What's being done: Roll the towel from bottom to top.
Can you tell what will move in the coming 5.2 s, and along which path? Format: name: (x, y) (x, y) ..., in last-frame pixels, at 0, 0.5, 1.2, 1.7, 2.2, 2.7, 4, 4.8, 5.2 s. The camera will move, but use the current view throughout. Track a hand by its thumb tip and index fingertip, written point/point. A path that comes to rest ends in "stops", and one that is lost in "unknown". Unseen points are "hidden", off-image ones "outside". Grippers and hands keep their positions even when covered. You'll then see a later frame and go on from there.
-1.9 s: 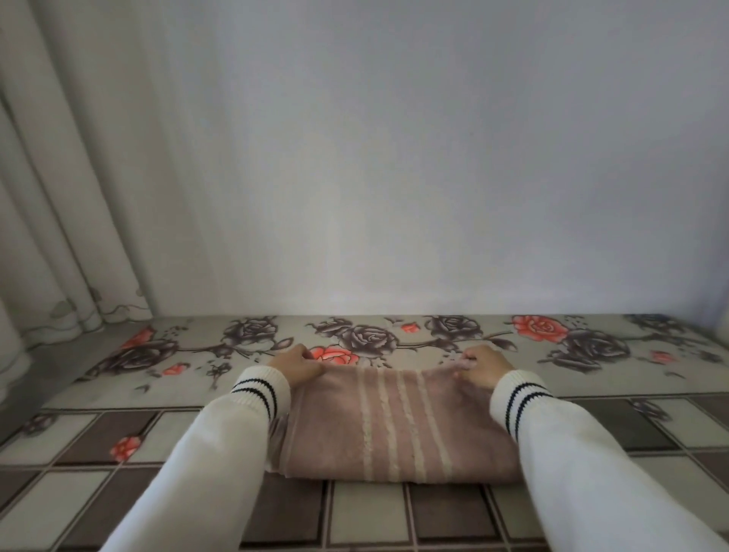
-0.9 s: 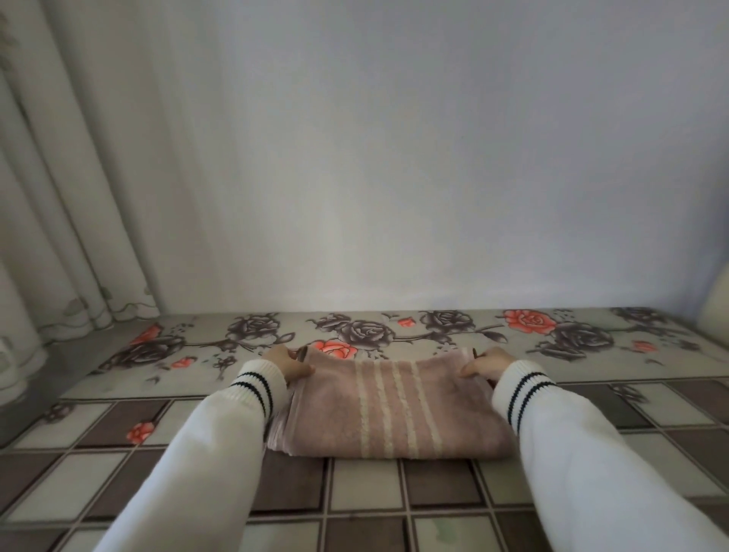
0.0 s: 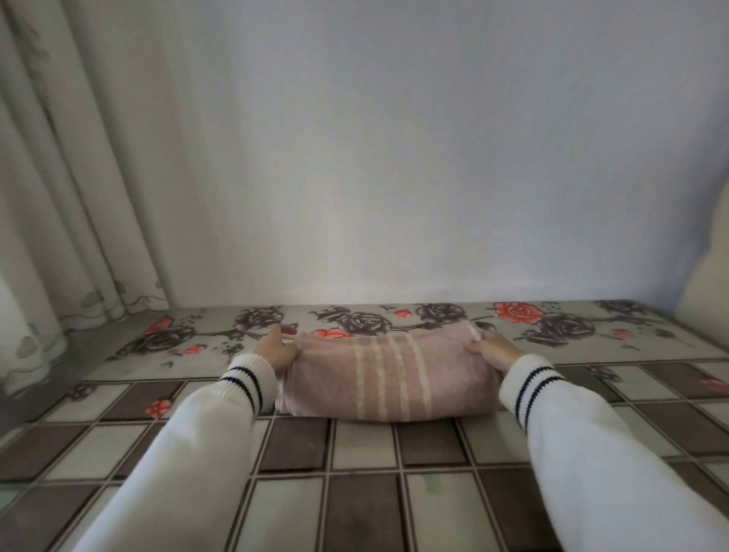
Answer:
pink striped towel: (387, 376) (385, 394) stops
left hand: (295, 348)/(291, 334) (300, 392)/(303, 366) (355, 388)/(345, 359) (352, 400)/(341, 360) (336, 420)/(347, 407) (307, 425)/(342, 402) (306, 363)/(310, 357) (318, 369)/(301, 355) (306, 363)/(295, 360)
right hand: (466, 343)/(465, 341) (466, 385)/(481, 350) (406, 389)/(408, 361) (408, 388)/(414, 358) (418, 407)/(411, 406) (459, 428)/(413, 406) (446, 364)/(445, 364) (446, 370)/(451, 363) (450, 366)/(446, 355)

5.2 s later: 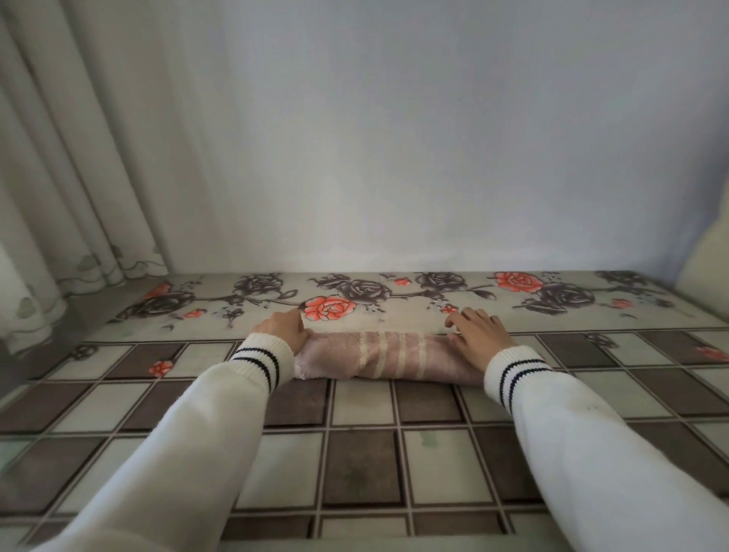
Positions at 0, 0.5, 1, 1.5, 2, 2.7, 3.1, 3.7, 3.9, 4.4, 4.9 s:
pink striped towel: (384, 356) (385, 357) (379, 358) (380, 359) (379, 361) (393, 358) (398, 357) (397, 356) (395, 356) (404, 357) (398, 358)
left hand: (306, 327)/(295, 324) (298, 343)/(281, 341) (280, 340)/(268, 342) (275, 342)/(270, 341) (285, 347)/(268, 344) (299, 349)/(288, 350) (306, 328)/(294, 337) (301, 350)/(284, 337) (300, 351)/(273, 343) (311, 341)/(281, 340) (312, 338)/(284, 324)
right hand: (449, 331)/(445, 322) (468, 346)/(473, 335) (475, 354)/(472, 335) (469, 348)/(465, 332) (421, 358)/(420, 338) (327, 384)/(325, 345) (337, 359)/(329, 336) (327, 380)/(329, 352) (320, 357)/(325, 350) (334, 364)/(334, 342) (362, 357)/(364, 335)

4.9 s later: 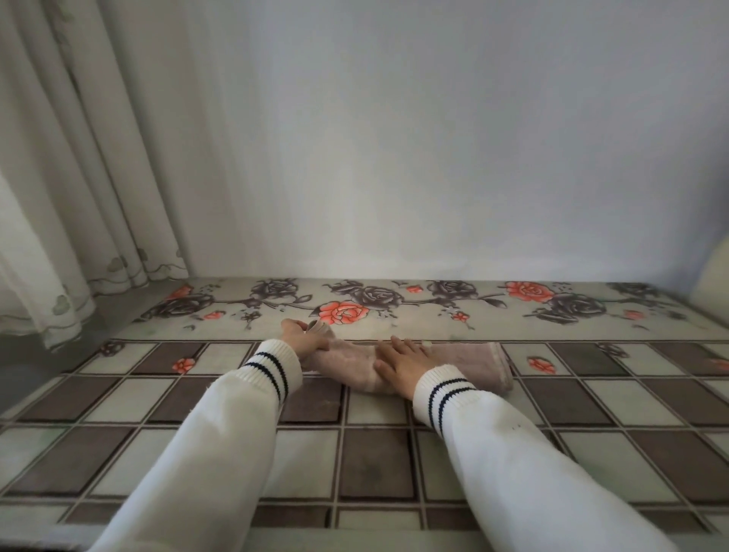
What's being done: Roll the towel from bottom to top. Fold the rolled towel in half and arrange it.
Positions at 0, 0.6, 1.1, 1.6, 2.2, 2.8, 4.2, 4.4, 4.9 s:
pink striped towel: (410, 362) (389, 365) (399, 352) (437, 349) (468, 342) (464, 358) (449, 362) (447, 362) (468, 352)
left hand: (328, 340)/(301, 326) (339, 312)/(312, 305) (392, 271)/(363, 258) (440, 274)/(410, 253) (431, 351)/(427, 320) (412, 358)/(428, 340) (435, 359)/(393, 340) (435, 358)/(390, 334) (448, 323)/(414, 306)
right hand: (376, 359)/(377, 339) (385, 336)/(388, 324) (394, 262)/(387, 291) (446, 290)/(447, 288) (495, 319)/(494, 306) (502, 346)/(502, 320) (468, 357)/(471, 337) (468, 358)/(470, 337) (453, 328)/(433, 283)

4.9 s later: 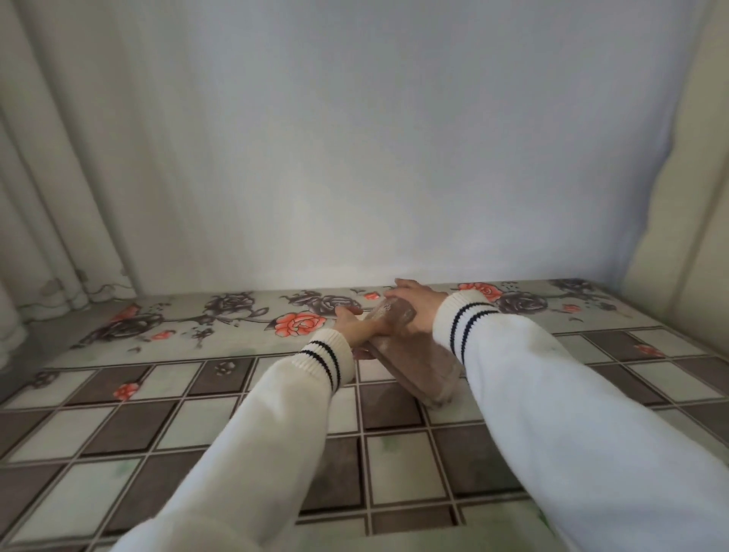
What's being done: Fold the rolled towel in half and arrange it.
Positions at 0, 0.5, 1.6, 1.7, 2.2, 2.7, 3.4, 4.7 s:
pink striped towel: (416, 355) (387, 353) (362, 388) (361, 389) (346, 394) (359, 389) (355, 381) (387, 316)
left hand: (395, 328)/(364, 313) (379, 306)/(360, 285) (331, 354)/(299, 361) (328, 354)/(297, 364) (326, 368)/(311, 374) (325, 362)/(303, 377) (325, 357)/(308, 371) (359, 297)/(354, 316)
right hand: (400, 332)/(381, 290) (373, 323)/(380, 305) (375, 361)/(397, 345) (368, 359)/(376, 335) (340, 377)/(342, 352) (374, 347)/(381, 332) (373, 356)/(373, 368) (402, 305)/(413, 315)

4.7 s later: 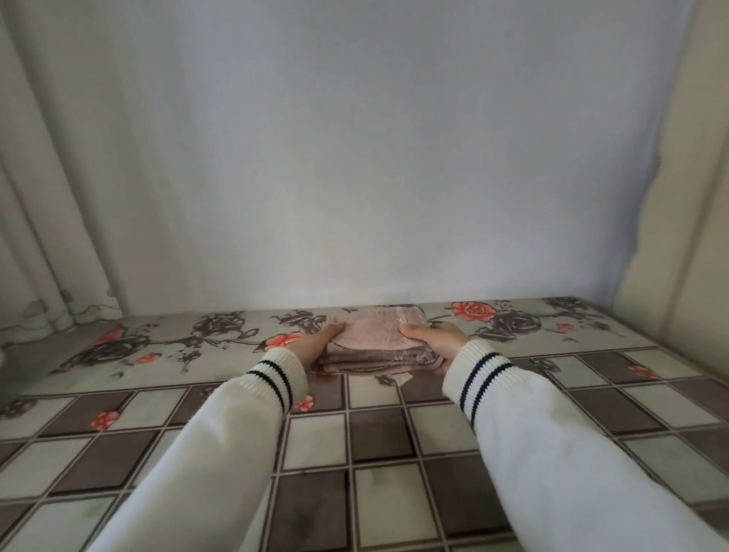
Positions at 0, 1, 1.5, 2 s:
pink striped towel: (376, 339) (501, 297) (523, 328) (524, 332)
left hand: (347, 320)/(343, 340) (474, 290)/(470, 300) (492, 318)/(481, 326) (489, 319)/(475, 328)
right hand: (391, 329)/(403, 337) (527, 288)/(532, 292) (550, 321)/(553, 325) (555, 320)/(557, 324)

